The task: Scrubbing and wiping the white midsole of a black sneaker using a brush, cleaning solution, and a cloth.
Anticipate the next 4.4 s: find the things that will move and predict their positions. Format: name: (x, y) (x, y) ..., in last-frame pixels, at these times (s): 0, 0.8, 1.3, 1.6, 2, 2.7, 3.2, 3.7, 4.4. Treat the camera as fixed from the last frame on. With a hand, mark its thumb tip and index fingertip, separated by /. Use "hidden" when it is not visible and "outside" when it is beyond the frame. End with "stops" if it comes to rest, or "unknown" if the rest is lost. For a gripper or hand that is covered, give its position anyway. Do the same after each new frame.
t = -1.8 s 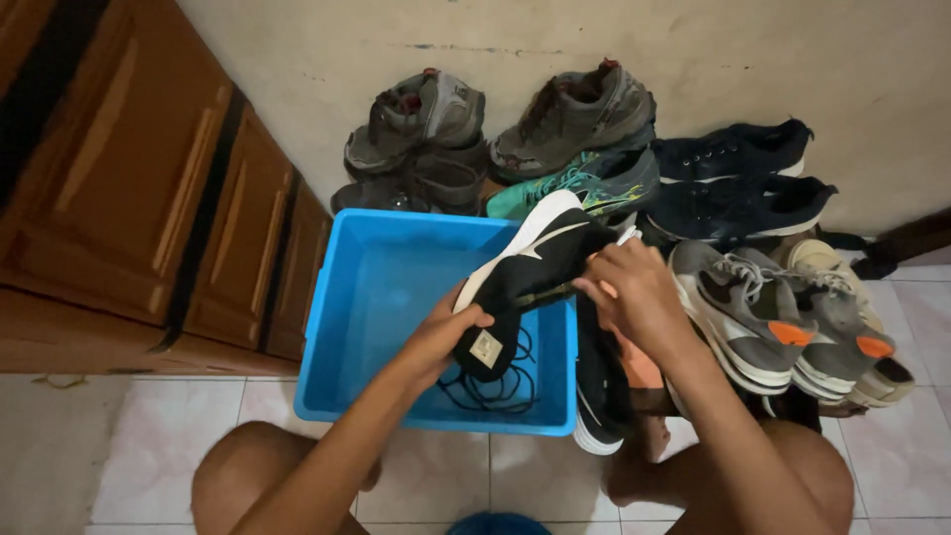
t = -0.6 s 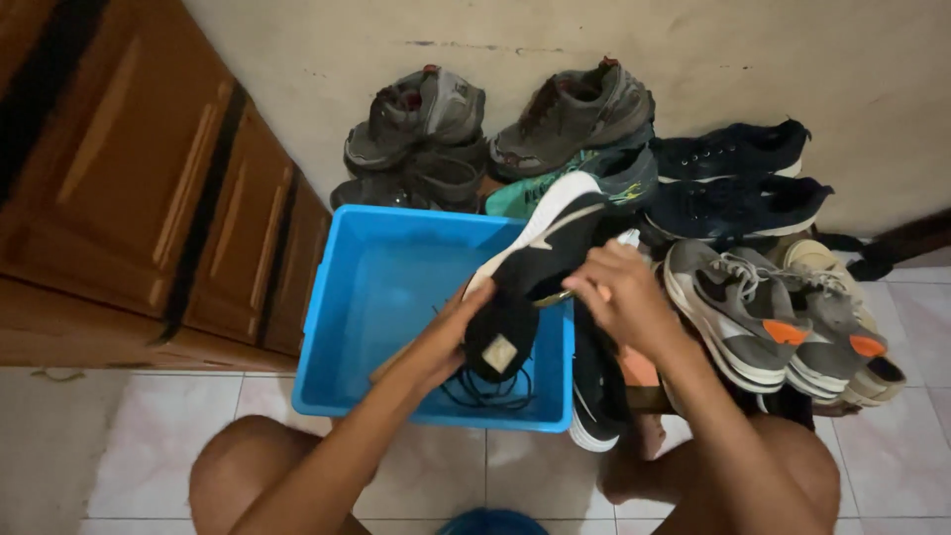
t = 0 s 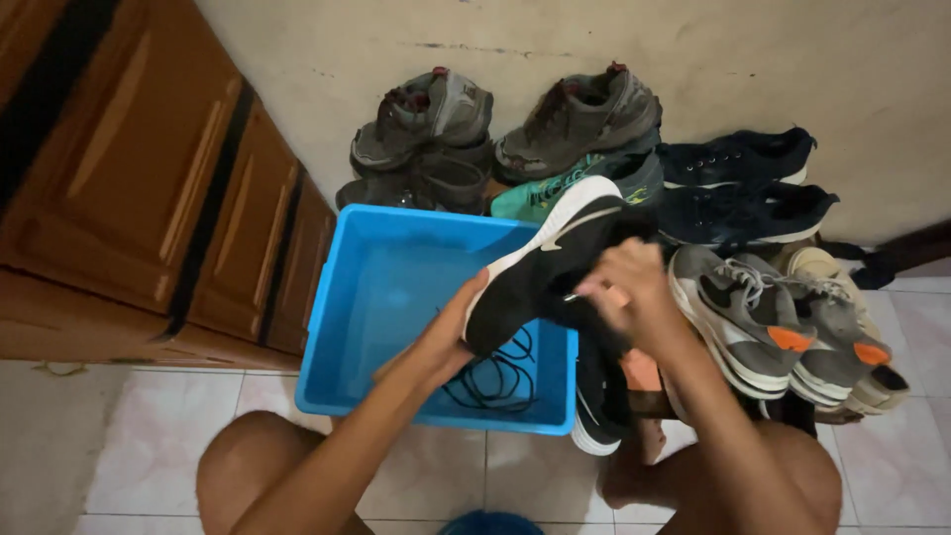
black sneaker with white midsole: (547, 263) (548, 260) (548, 278) (535, 272) (539, 284) (537, 281) (542, 271) (549, 255) (549, 246)
small toothbrush: (574, 296) (592, 273) (560, 303) hidden hidden hidden (574, 296) (567, 294) (590, 281)
left hand: (485, 266)/(507, 286) (499, 271)/(492, 270) (493, 273)/(501, 288) (470, 252)/(496, 285) (477, 257)/(497, 291) (485, 254)/(486, 286) (494, 267)/(491, 278) (493, 267)/(493, 260) (491, 279)/(495, 245)
right hand: (577, 288)/(588, 294) (602, 264)/(608, 276) (562, 295)/(572, 300) (592, 278)/(611, 299) (591, 310)/(584, 283) (613, 283)/(614, 298) (579, 284)/(588, 296) (576, 284)/(582, 290) (600, 270)/(599, 276)

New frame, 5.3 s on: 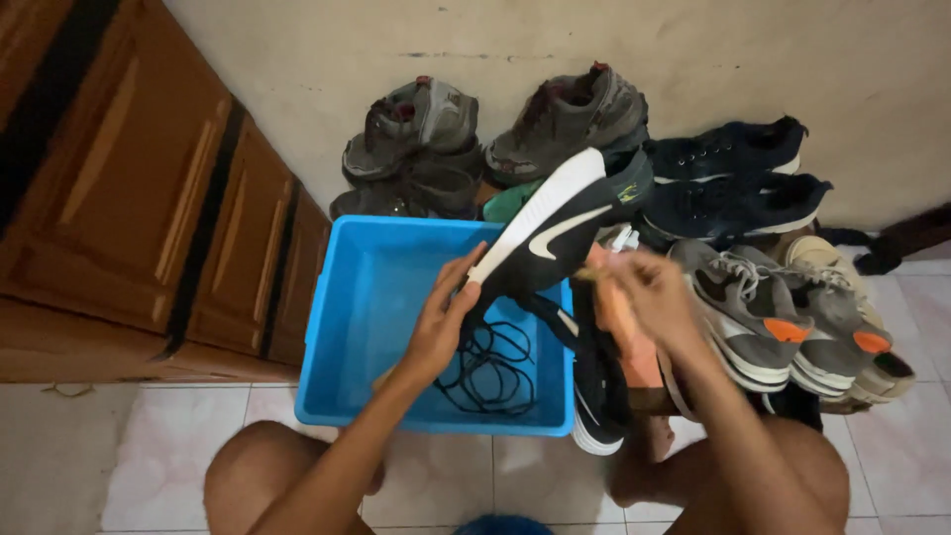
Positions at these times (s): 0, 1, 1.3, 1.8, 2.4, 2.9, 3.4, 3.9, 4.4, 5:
black sneaker with white midsole: (541, 238) (544, 250) (544, 246) (534, 239) (495, 224) (419, 196) (410, 199) (461, 212) (505, 253) (496, 265)
small toothbrush: (591, 273) (627, 250) (628, 251) (632, 241) (595, 251) (646, 273) hidden hidden hidden hidden
orange cloth: (627, 327) (627, 327) (627, 327) (627, 327) (627, 327) (627, 327) (627, 327) (615, 302) (697, 331) (558, 238)
left hand: (477, 281)/(483, 241) (479, 291)/(487, 244) (476, 293)/(484, 248) (464, 284)/(472, 244) (435, 266)/(438, 229) (346, 240)/(384, 227) (348, 289)/(383, 255) (418, 316)/(411, 226) (466, 356)/(455, 243) (489, 360)/(457, 251)
right hand: (614, 267)/(604, 273) (645, 246)/(641, 269) (651, 244)/(642, 273) (657, 235)/(647, 257) (633, 253)/(632, 267) (664, 294)/(660, 283) (611, 361)/(593, 349) (613, 310)/(629, 300) (743, 254)/(747, 213) (522, 242)/(556, 184)

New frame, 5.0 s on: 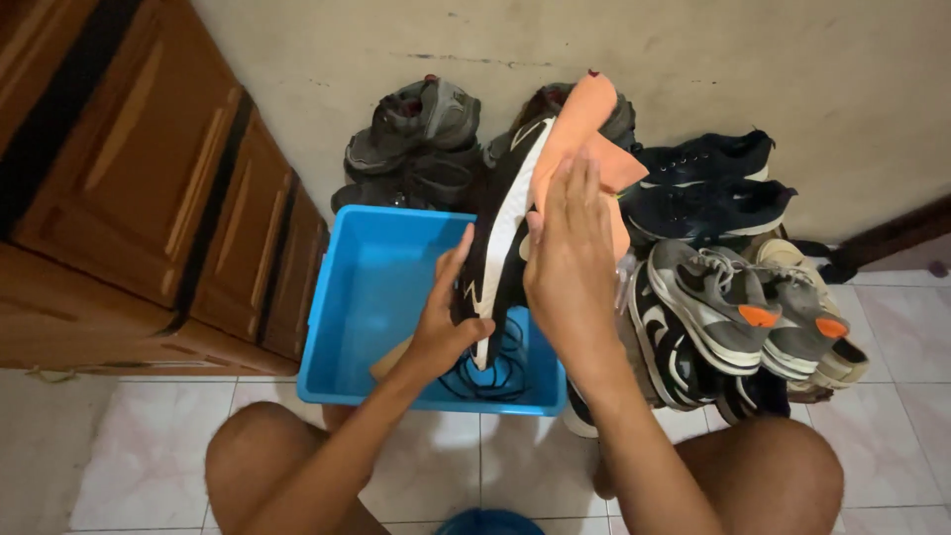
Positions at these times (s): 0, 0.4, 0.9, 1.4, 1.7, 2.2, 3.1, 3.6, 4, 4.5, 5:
black sneaker with white midsole: (505, 238) (480, 228) (468, 186) (475, 203) (466, 173) (400, 197) (439, 215) (438, 193) (414, 208) (410, 208) (454, 233)
orange cloth: (588, 160) (512, 199) (451, 266) (581, 297) (398, 244) (401, 354) (443, 295) (352, 284) (523, 312) (341, 341) (471, 192)
left hand: (498, 324)/(469, 226) (480, 305)/(445, 220) (457, 280)/(418, 211) (438, 263)/(442, 225) (408, 283)/(443, 251) (355, 245)/(387, 230) (387, 257)/(420, 249) (378, 265)/(410, 242) (369, 257)/(438, 214) (364, 270)/(395, 262) (397, 273)/(420, 270)
right hand: (532, 213)/(562, 161) (480, 255)/(492, 205) (489, 325)/(474, 291) (633, 328)/(644, 298) (425, 327)/(431, 269) (518, 355)/(488, 361) (534, 277)/(513, 255) (431, 347)/(433, 307) (625, 324)/(605, 303) (461, 376)/(452, 409) (497, 258)/(487, 231)

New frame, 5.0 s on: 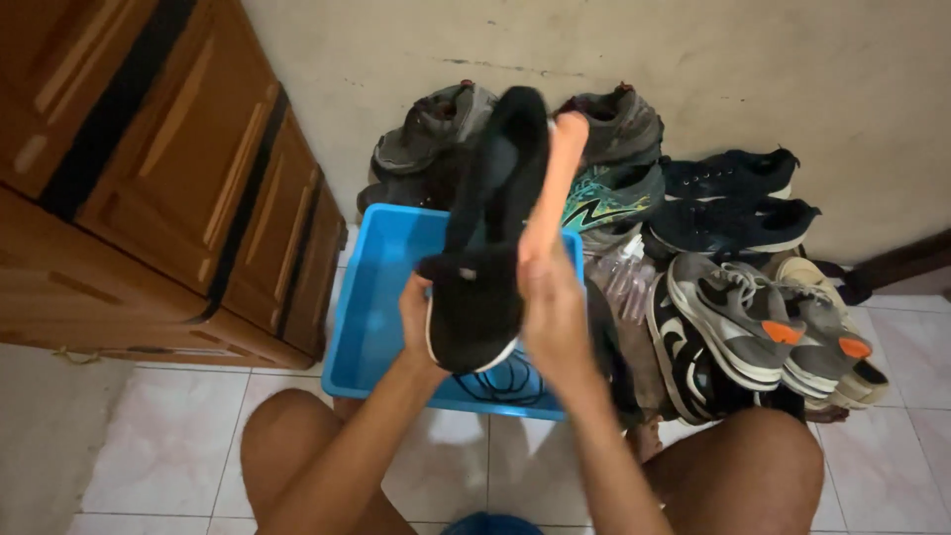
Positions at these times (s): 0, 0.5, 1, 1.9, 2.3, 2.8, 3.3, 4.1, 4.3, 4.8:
black sneaker with white midsole: (487, 235) (482, 241) (496, 263) (542, 316) (540, 336) (545, 292) (520, 291) (507, 226) (473, 217) (446, 218)
orange cloth: (553, 193) (587, 309) (543, 249) (587, 219) (621, 256) (630, 191) (530, 269) (651, 251) (494, 275) (482, 312)
left hand: (429, 272)/(452, 269) (427, 267)/(443, 285) (440, 276)/(454, 284) (463, 301)/(454, 318) (468, 310)/(465, 321) (499, 311)/(529, 253) (490, 302)/(502, 294) (462, 275)/(480, 216) (425, 272)/(451, 260) (400, 274)/(422, 271)
right hand: (536, 260)/(524, 233) (644, 300)/(619, 287) (535, 301)/(522, 278) (689, 217)/(645, 212) (699, 245)/(603, 236) (648, 225)/(623, 194) (518, 304)/(518, 268) (612, 322)/(593, 322) (467, 320)/(464, 289) (471, 373)/(459, 356)

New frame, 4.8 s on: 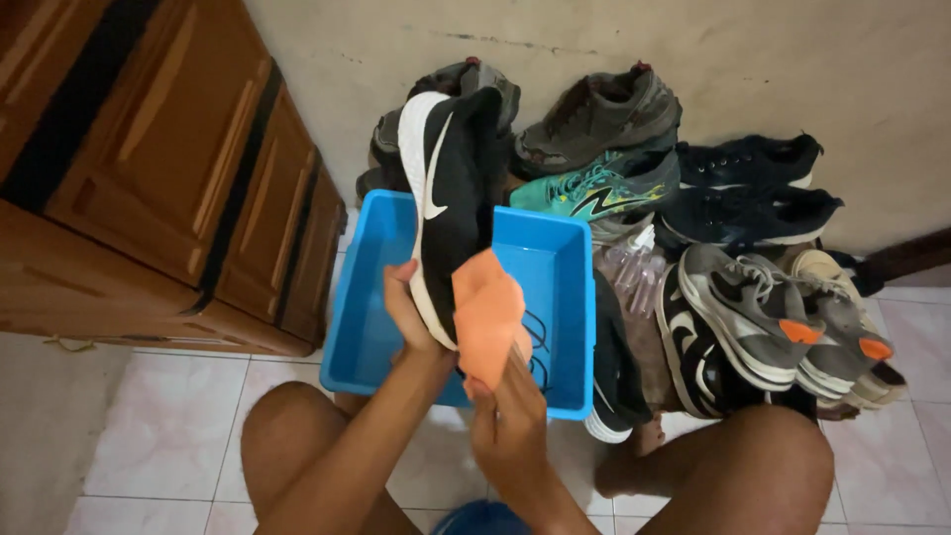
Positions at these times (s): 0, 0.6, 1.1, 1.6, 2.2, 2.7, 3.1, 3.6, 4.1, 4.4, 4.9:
black sneaker with white midsole: (450, 211) (479, 219) (534, 283) (538, 248) (546, 284) (522, 259) (524, 258) (547, 262) (541, 269) (523, 258) (543, 274)
orange cloth: (487, 315) (580, 317) (530, 251) (544, 311) (646, 206) (598, 270) (575, 356) (622, 248) (599, 316) (586, 356) (565, 422)
left hand: (400, 270)/(424, 267) (435, 259)/(462, 252) (487, 267)/(518, 278) (486, 279)/(523, 291) (494, 276)/(524, 291) (474, 265)/(502, 277) (470, 264)/(499, 237) (497, 288)/(513, 230) (490, 282)/(510, 233) (473, 268)/(490, 219) (491, 282)/(525, 231)
right hand: (475, 381)/(463, 362) (620, 336)/(595, 340) (561, 269)/(557, 259) (537, 320)/(544, 330) (682, 183)/(677, 173) (648, 299)/(615, 315) (595, 308)/(574, 322) (607, 283)/(596, 247) (607, 292)/(600, 264) (539, 330)/(544, 328) (538, 324)/(534, 347)

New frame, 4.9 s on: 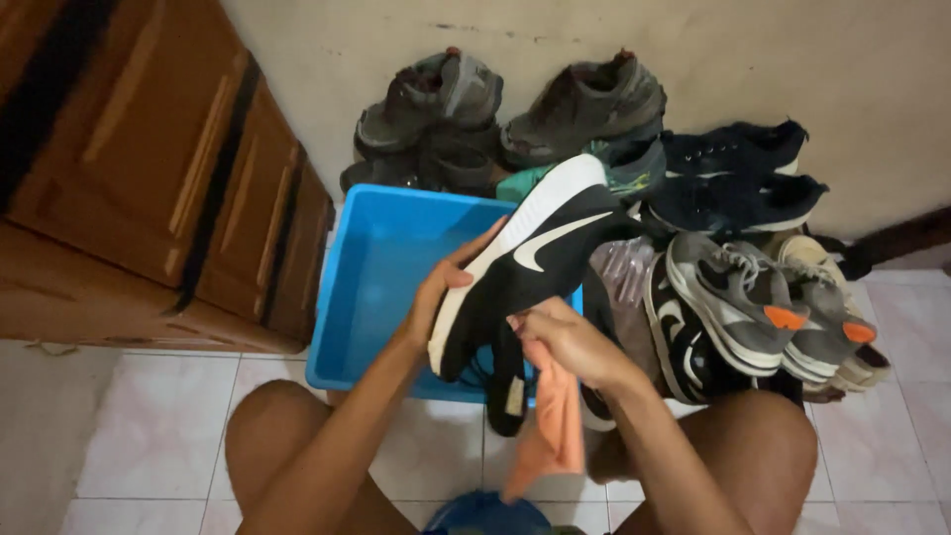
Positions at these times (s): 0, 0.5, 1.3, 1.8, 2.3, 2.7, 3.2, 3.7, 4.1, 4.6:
black sneaker with white midsole: (523, 265) (514, 246) (524, 255) (483, 274) (461, 270) (478, 276) (492, 272) (506, 277) (538, 292) (546, 296)
orange cloth: (550, 413) (557, 338) (609, 286) (536, 306) (487, 367) (499, 355) (542, 359) (544, 339) (544, 358) (540, 357)
left hand: (471, 275)/(504, 222) (465, 270)/(488, 221) (481, 310)/(479, 211) (453, 260)/(442, 209) (428, 230)/(420, 201) (433, 233)/(441, 208) (445, 243)/(464, 210) (471, 281)/(487, 202) (531, 340)/(510, 213) (535, 343)/(516, 216)
right hand: (521, 316)/(517, 340) (577, 296)/(580, 229) (591, 242)/(587, 253) (550, 270)/(535, 255) (483, 339)/(457, 362) (503, 339)/(508, 372) (549, 313)/(530, 279) (563, 297)/(557, 274) (571, 288)/(566, 292) (567, 314)/(570, 279)

